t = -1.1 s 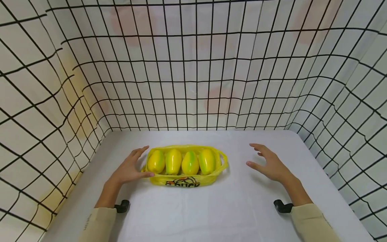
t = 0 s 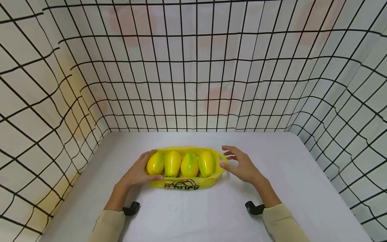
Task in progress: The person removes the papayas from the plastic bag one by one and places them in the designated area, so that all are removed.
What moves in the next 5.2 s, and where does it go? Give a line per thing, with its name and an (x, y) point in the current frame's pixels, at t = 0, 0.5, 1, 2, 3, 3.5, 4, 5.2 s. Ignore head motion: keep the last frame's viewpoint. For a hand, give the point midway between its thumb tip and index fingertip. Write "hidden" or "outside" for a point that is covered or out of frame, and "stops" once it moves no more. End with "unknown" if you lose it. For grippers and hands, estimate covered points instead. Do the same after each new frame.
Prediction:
yellow papaya: (207, 164) (207, 164) (206, 164) (207, 162) (225, 156) (235, 157) (241, 159) (239, 165)
right hand: (223, 155) (215, 157) (210, 159) (208, 160) (226, 154) (237, 153) (243, 154) (240, 160)

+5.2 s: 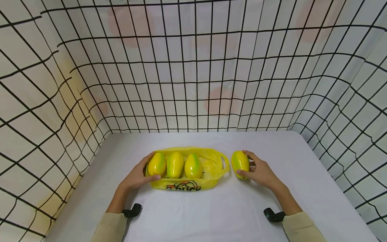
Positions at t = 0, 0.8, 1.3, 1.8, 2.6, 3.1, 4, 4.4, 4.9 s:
right hand: (242, 160) (242, 159) (246, 157) (246, 155) (238, 151) (234, 150) (215, 154) (209, 156) (204, 158)

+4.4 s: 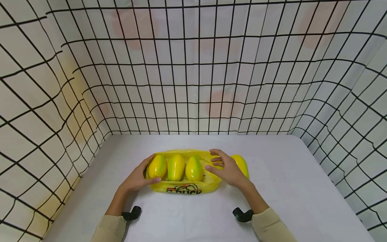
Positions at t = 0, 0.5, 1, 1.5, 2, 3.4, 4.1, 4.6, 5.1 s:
yellow papaya with green patch: (194, 169) (194, 169) (194, 169) (194, 170) (194, 170) (207, 163) (216, 161) (225, 159) (234, 157)
right hand: (210, 158) (205, 161) (199, 162) (195, 165) (195, 166) (209, 159) (217, 158) (226, 156) (237, 154)

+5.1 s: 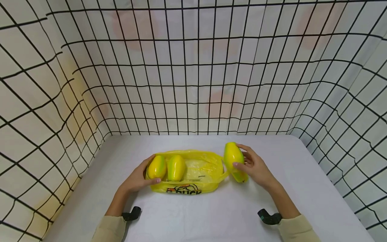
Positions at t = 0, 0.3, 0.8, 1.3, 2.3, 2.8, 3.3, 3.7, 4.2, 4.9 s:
yellow papaya with green patch: (233, 157) (238, 157) (244, 158) (252, 159) (258, 168) stops
right hand: (236, 154) (240, 154) (247, 154) (254, 155) (259, 163) (258, 165) (258, 165) (259, 165) (260, 165) (263, 162)

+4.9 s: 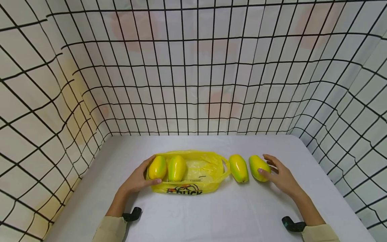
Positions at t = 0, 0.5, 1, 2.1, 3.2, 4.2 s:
right hand: (263, 162) (261, 158) (255, 156) (229, 154) (202, 157) (186, 162)

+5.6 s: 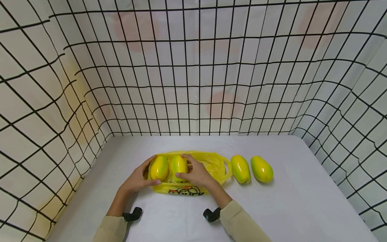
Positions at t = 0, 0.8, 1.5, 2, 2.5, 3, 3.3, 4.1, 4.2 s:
yellow papaya: (180, 169) (188, 166) (195, 165) (203, 162) (210, 161) (222, 160) (230, 158) (253, 157) (255, 157)
right hand: (181, 164) (189, 162) (197, 160) (205, 158) (213, 157) (225, 156) (233, 155) (257, 152) (260, 152)

